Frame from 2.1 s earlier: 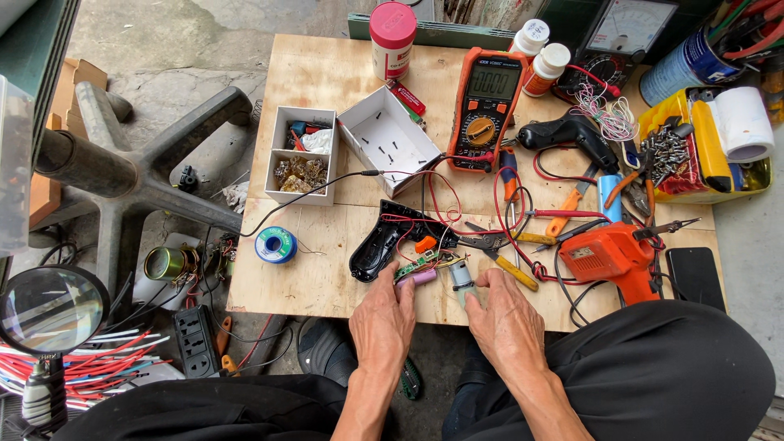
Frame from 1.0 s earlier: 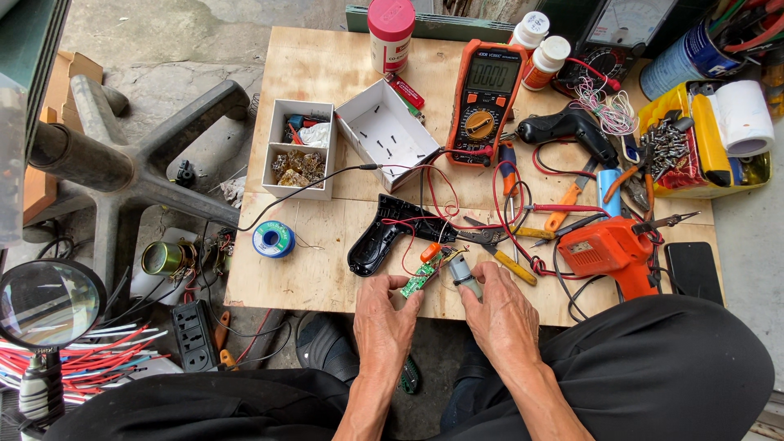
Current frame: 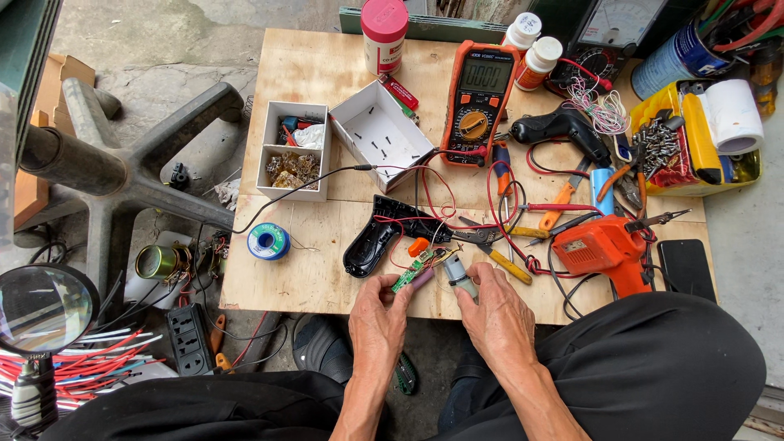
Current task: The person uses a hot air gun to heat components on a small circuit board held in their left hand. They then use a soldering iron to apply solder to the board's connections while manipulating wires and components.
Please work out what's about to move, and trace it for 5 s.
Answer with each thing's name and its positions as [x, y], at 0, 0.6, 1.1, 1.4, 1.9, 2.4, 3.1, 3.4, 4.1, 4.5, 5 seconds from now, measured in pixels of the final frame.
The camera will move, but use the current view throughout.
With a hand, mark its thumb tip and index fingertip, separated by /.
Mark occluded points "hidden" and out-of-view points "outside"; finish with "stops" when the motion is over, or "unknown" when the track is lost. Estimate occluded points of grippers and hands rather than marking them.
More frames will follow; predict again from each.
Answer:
left hand: [408, 288]/[400, 281] [402, 278]/[401, 277] [399, 273]/[400, 275] [395, 272]/[397, 274] [395, 273]/[395, 270] [394, 272]/[397, 273] [393, 273]/[395, 271] [395, 274]/[394, 267] [398, 279]/[397, 271] [400, 282]/[397, 274] [404, 290]/[399, 280]
right hand: [458, 292]/[470, 280] [459, 292]/[470, 278] [459, 292]/[470, 278] [459, 295]/[471, 275] [461, 295]/[471, 278] [461, 293]/[472, 276] [462, 290]/[474, 270] [480, 252]/[485, 240] [434, 232]/[447, 249] [451, 197]/[446, 207] [440, 213]/[448, 217]

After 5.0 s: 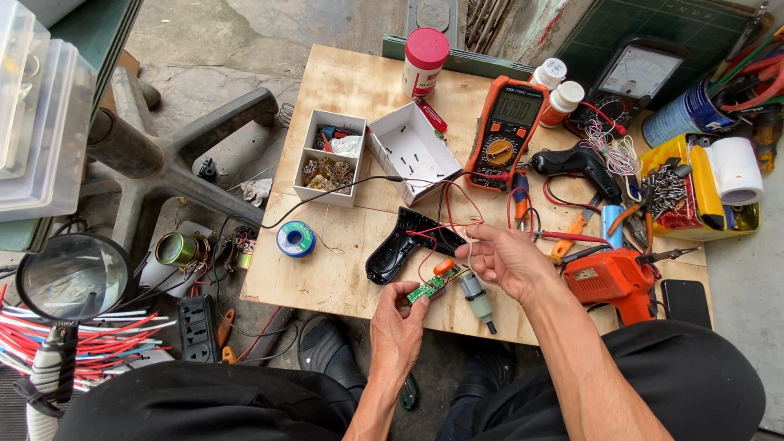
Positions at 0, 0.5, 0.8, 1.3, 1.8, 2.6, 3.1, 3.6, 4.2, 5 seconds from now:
thin red and white wire: [469, 225] [480, 220] [482, 221] [481, 221] [482, 235] [479, 241] stops
left hand: [424, 298]/[419, 289] [418, 288]/[417, 285] [414, 280]/[422, 295] [415, 281]/[422, 292] [417, 283]/[418, 290] [413, 285]/[418, 281] [411, 284]/[417, 282] [412, 284]/[417, 285] [413, 284]/[420, 281] [424, 292]/[433, 278]
right hand: [466, 229]/[473, 234] [483, 242]/[478, 235] [484, 238]/[478, 230] [483, 238]/[480, 240] [472, 264]/[470, 272] [459, 277]/[451, 275] [462, 280]/[451, 277] [460, 279]/[450, 273] stops

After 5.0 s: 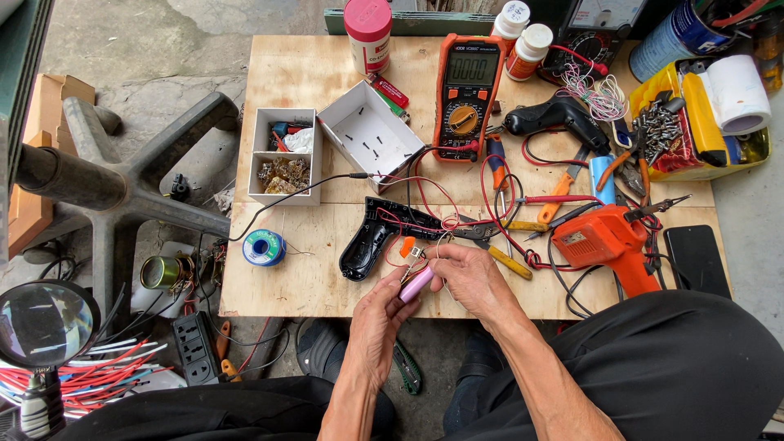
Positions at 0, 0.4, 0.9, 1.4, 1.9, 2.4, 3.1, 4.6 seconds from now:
orange soldering gun: [601, 239] [601, 239] [601, 239] [601, 239] [601, 239] [601, 239] [601, 239] [319, 154]
thin red and white wire: [450, 222] [448, 222] [444, 223] [421, 205] [411, 200] [409, 204] [410, 203] [371, 235]
left hand: [396, 283]/[407, 266] [406, 285]/[410, 268] [409, 288]/[411, 267] [405, 296]/[408, 269] [406, 296]/[405, 260] [399, 268]/[404, 267] [393, 268]/[399, 272] [392, 266]/[394, 271]
right hand: [433, 264]/[421, 258] [436, 265]/[423, 260] [435, 263]/[424, 266] [410, 237]/[403, 234] [397, 228]/[393, 223] [397, 240]/[392, 232] [637, 258]/[659, 236] [308, 210]/[336, 224]

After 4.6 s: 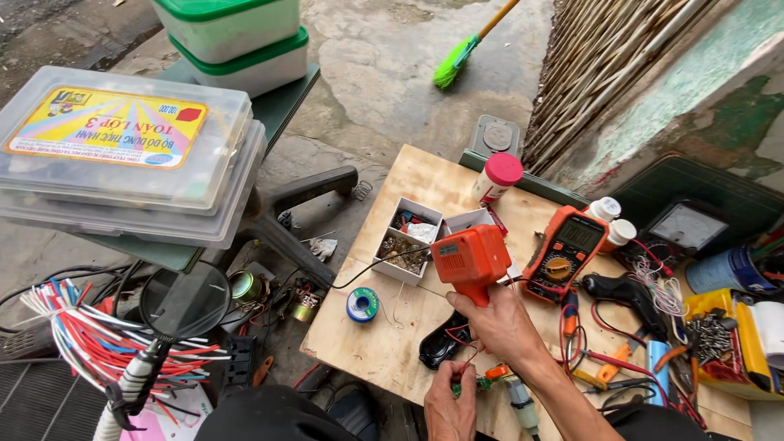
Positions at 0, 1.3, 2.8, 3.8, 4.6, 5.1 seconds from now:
orange soldering gun: [472, 258] [470, 257] [485, 310] [479, 305] [600, 425] outside
thin red and white wire: [458, 333] [456, 333] hidden hidden [500, 325] [504, 327]
right hand: [452, 297]/[470, 318] [449, 291]/[469, 315] [458, 342]/[461, 342] [453, 335]/[458, 354] outside outside

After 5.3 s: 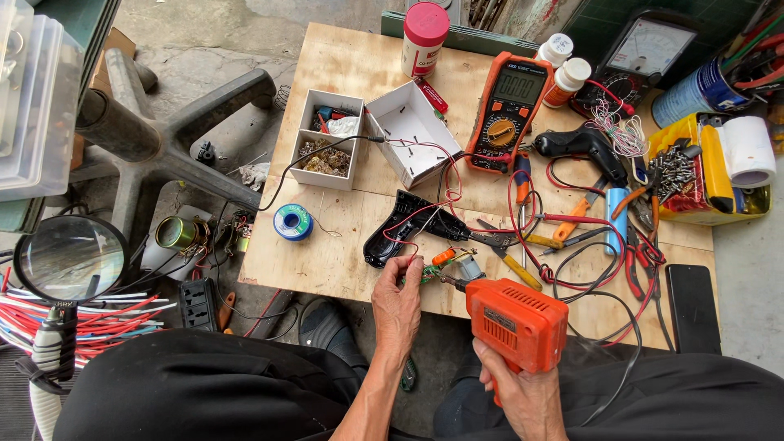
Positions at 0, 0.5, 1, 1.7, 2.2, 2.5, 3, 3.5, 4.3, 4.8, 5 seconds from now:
orange soldering gun: [516, 323] [513, 319] [511, 317] [510, 316] [511, 315] [512, 315] [512, 316] [510, 316] [519, 324] [545, 335] [551, 334]
right hand: [481, 344]/[481, 330] [475, 337]/[475, 342] [472, 336]/[474, 337] [471, 335]/[471, 343] [471, 334]/[471, 343] [472, 334]/[470, 340] [471, 334]/[470, 347] [472, 334]/[470, 343] [478, 341]/[478, 337] [492, 342]/[492, 369] [498, 339]/[495, 353]

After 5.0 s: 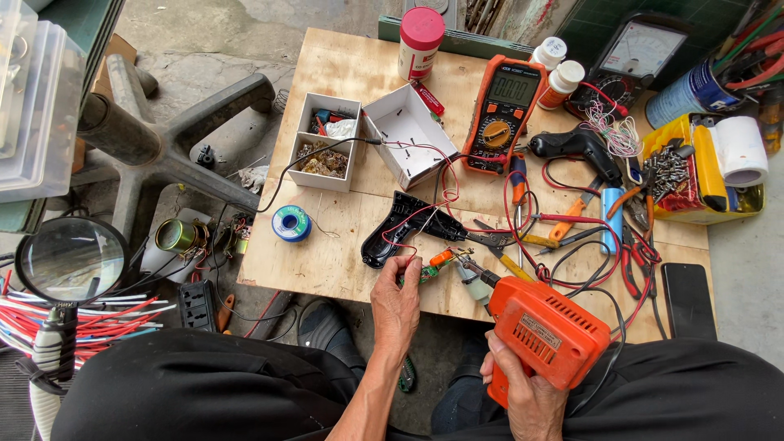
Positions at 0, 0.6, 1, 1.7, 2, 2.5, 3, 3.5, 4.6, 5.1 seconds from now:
green circuit board with pink battery: [428, 273] [428, 272] [429, 271] [427, 269] [429, 270] [416, 282] [417, 288] [416, 288] [421, 272] [420, 268]
orange soldering gun: [546, 331] [555, 328] [551, 328] [530, 331] [533, 333] [530, 297] [498, 249] [491, 251] [649, 228] [618, 196]
left hand: [415, 261]/[420, 263] [416, 261]/[421, 264] [417, 260]/[421, 263] [415, 256]/[419, 259] [416, 255]/[420, 261] [401, 266]/[407, 272] [405, 274]/[411, 278] [405, 273]/[410, 277] [413, 269]/[403, 253] [406, 277]/[390, 250]
right hand: [494, 337]/[492, 351] [501, 332]/[499, 345] [498, 332]/[498, 354] [482, 345]/[486, 350] [484, 348]/[484, 358] [491, 314]/[489, 321] [475, 282]/[481, 300] [470, 283]/[473, 299] [671, 258]/[690, 259] [628, 230]/[664, 213]

